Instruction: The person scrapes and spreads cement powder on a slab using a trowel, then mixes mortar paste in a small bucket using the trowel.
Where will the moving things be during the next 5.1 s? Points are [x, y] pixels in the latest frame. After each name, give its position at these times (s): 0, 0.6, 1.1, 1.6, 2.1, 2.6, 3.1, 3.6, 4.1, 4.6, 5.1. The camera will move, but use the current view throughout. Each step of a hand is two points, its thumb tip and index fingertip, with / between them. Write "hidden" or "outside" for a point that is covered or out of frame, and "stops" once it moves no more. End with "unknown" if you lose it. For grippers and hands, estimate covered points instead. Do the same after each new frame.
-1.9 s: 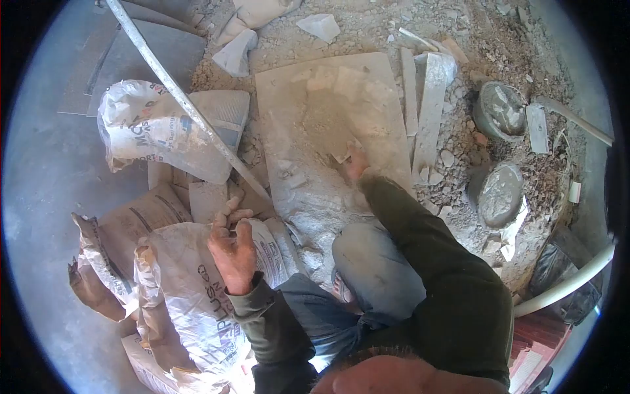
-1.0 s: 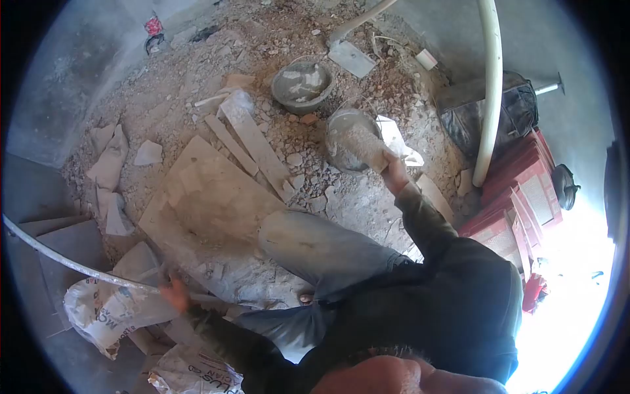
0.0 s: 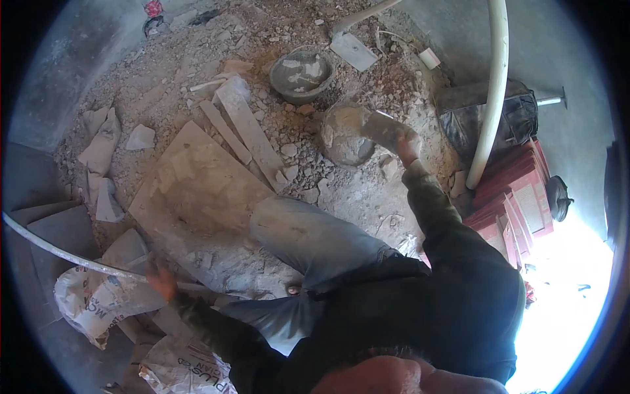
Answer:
rectangular metal trowel: [384, 131] [364, 105] [308, 160] [262, 242] [207, 231] [253, 181] [381, 150] [367, 142] [369, 131] [348, 135] [353, 134]
left hand: [159, 259]/[154, 255] [157, 263]/[153, 258] [151, 279]/[145, 273] [167, 320]/[157, 310] [178, 336]/[165, 328] [155, 275]/[148, 268] [154, 256]/[148, 250] [153, 261]/[148, 256] [152, 260]/[146, 254] [150, 267]/[141, 262] [150, 268]/[142, 262]
right hand: [398, 131]/[398, 130] [373, 104]/[373, 102] [321, 148]/[322, 147] [270, 240]/[271, 239] [212, 229]/[210, 227] [270, 173]/[263, 175] [404, 148]/[399, 146] [390, 138]/[386, 138] [387, 120]/[387, 119] [348, 125]/[347, 121] [355, 129]/[354, 124]

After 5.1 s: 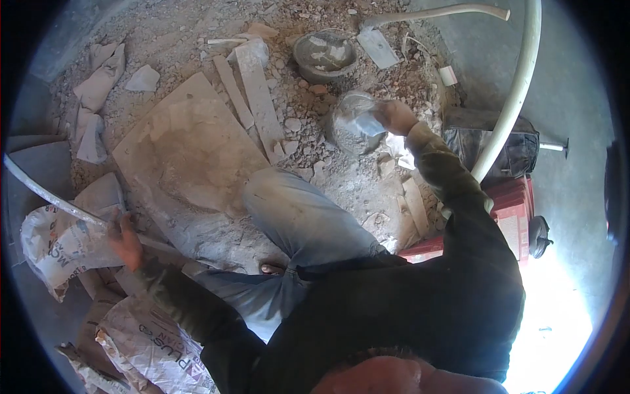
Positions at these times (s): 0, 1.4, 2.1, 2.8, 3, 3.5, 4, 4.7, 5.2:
rectangular metal trowel: [369, 121] [200, 175] [244, 146] [398, 133] [400, 123] [389, 107] [384, 118] [370, 105] [363, 123]
left hand: [124, 216]/[118, 209] [147, 270]/[134, 256] [140, 224]/[134, 213] [143, 201]/[138, 191] [139, 206]/[134, 196] [137, 204]/[133, 196] [133, 213]/[127, 204] stops
right hand: [373, 117]/[373, 113] [204, 165]/[208, 164] [263, 144]/[257, 139] [417, 130]/[413, 131] [412, 112]/[410, 112] [390, 96]/[389, 97] [382, 104]/[383, 105] [370, 95]/[370, 93] [366, 111]/[368, 107]

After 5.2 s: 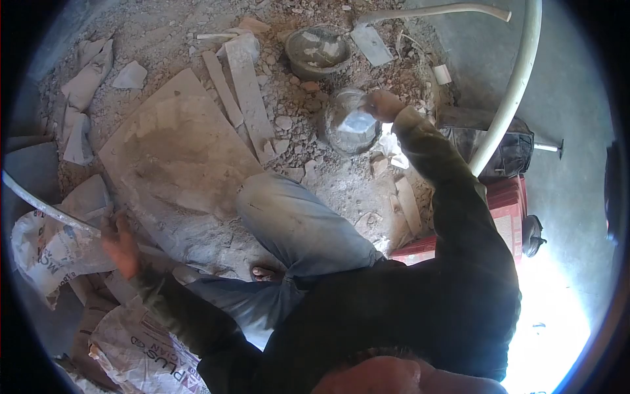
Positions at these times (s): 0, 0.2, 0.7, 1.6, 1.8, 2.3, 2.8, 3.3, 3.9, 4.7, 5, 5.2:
rectangular metal trowel: [357, 121] [361, 102] [373, 104] [379, 120] [333, 127] [224, 149] [161, 157] [270, 137] [363, 122] [375, 110] [360, 102] [379, 98]
left hand: [118, 216]/[113, 206] [118, 217]/[112, 208] [119, 214]/[112, 205] [119, 216]/[113, 207] [116, 222]/[108, 212] [118, 267]/[106, 251] [129, 292]/[114, 274] [122, 226]/[115, 210] [132, 203]/[126, 190] [129, 204]/[124, 193] [127, 208]/[121, 197] [126, 213]/[120, 199]
right hand: [361, 109]/[363, 105] [368, 91]/[372, 88] [384, 88]/[383, 87] [392, 112]/[391, 108] [357, 116]/[354, 117] [232, 142]/[237, 143] [177, 145]/[173, 151] [300, 131]/[289, 130] [390, 125]/[385, 123] [384, 97]/[383, 96] [371, 86]/[369, 85] [388, 83]/[388, 82]

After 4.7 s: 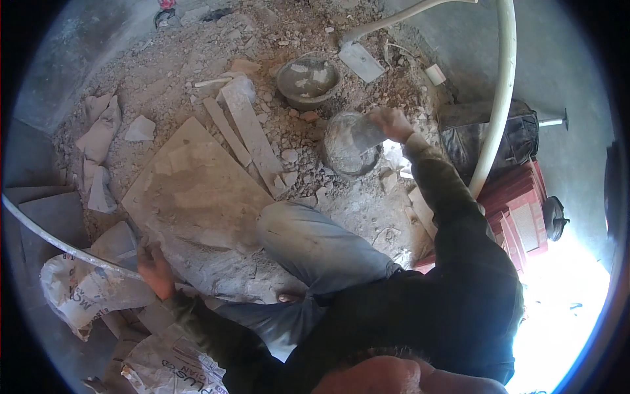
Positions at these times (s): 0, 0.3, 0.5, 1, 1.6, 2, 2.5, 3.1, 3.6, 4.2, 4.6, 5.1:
rectangular metal trowel: [367, 131] [353, 125] [372, 117] [351, 116] [359, 130] [358, 138] [339, 148] [280, 209] [229, 256] [201, 216] [285, 180] [391, 171]
left hand: [154, 247]/[149, 238] [153, 251]/[146, 241] [152, 255]/[146, 244] [152, 251]/[145, 238] [150, 249]/[144, 237] [147, 254]/[140, 243] [146, 259]/[139, 249] [143, 273]/[135, 264] [162, 331]/[150, 320] [161, 321]/[148, 308] [155, 257]/[148, 247] [167, 237]/[161, 229]
right hand: [373, 117]/[373, 115] [360, 108]/[359, 107] [378, 100]/[378, 99] [362, 117]/[362, 111] [370, 125]/[373, 121] [367, 132]/[366, 128] [347, 146]/[350, 142] [296, 205]/[299, 209] [243, 261]/[244, 257] [220, 225]/[215, 218] [310, 187]/[303, 187] [410, 171]/[404, 168]

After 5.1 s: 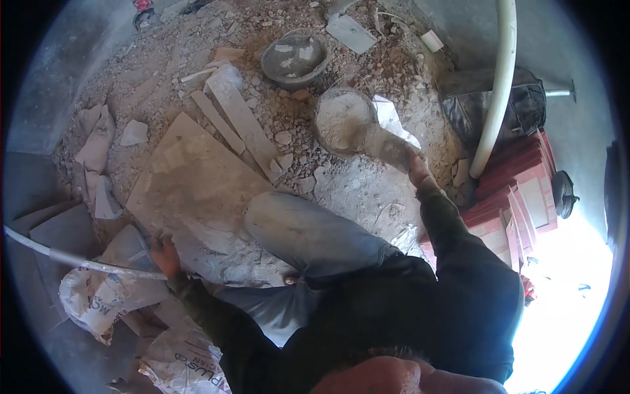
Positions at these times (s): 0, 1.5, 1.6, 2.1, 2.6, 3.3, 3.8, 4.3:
rectangular metal trowel: [388, 147] [346, 131] [341, 117] [351, 93] [341, 99] [332, 107] [355, 130] [336, 136]
left hand: [167, 237]/[162, 230] [158, 246]/[153, 241] [158, 246]/[152, 241] [156, 246]/[149, 240] [157, 246]/[150, 240] [155, 241]/[149, 234] [154, 244]/[148, 238] [151, 250]/[145, 245]
right hand: [407, 146]/[402, 143] [347, 119]/[349, 115] [345, 105]/[347, 102] [349, 84]/[352, 80] [355, 98]/[356, 91] [348, 114]/[351, 108] [365, 126]/[367, 120] [349, 127]/[352, 124]

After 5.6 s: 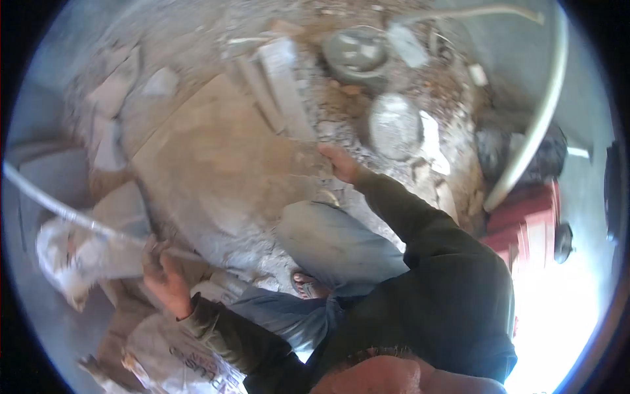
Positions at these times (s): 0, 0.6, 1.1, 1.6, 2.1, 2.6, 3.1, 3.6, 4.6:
rectangular metal trowel: [295, 156] [438, 143] [436, 116] [424, 105] [422, 114] [412, 134] [270, 178] [234, 176] [210, 150]
left hand: [163, 251]/[155, 238] [172, 223]/[168, 210] [168, 229]/[161, 216] [167, 232]/[161, 218] [167, 225]/[158, 214] [164, 232]/[154, 218] [170, 256]/[159, 242] [183, 272]/[168, 257] [296, 368]/[268, 348]
right hand: [324, 147]/[313, 148] [445, 153]/[438, 149] [442, 111]/[440, 108] [418, 92]/[418, 91] [420, 104]/[424, 102] [421, 124]/[423, 124] [299, 156]/[294, 159] [254, 162]/[248, 161] [483, 236]/[482, 234]

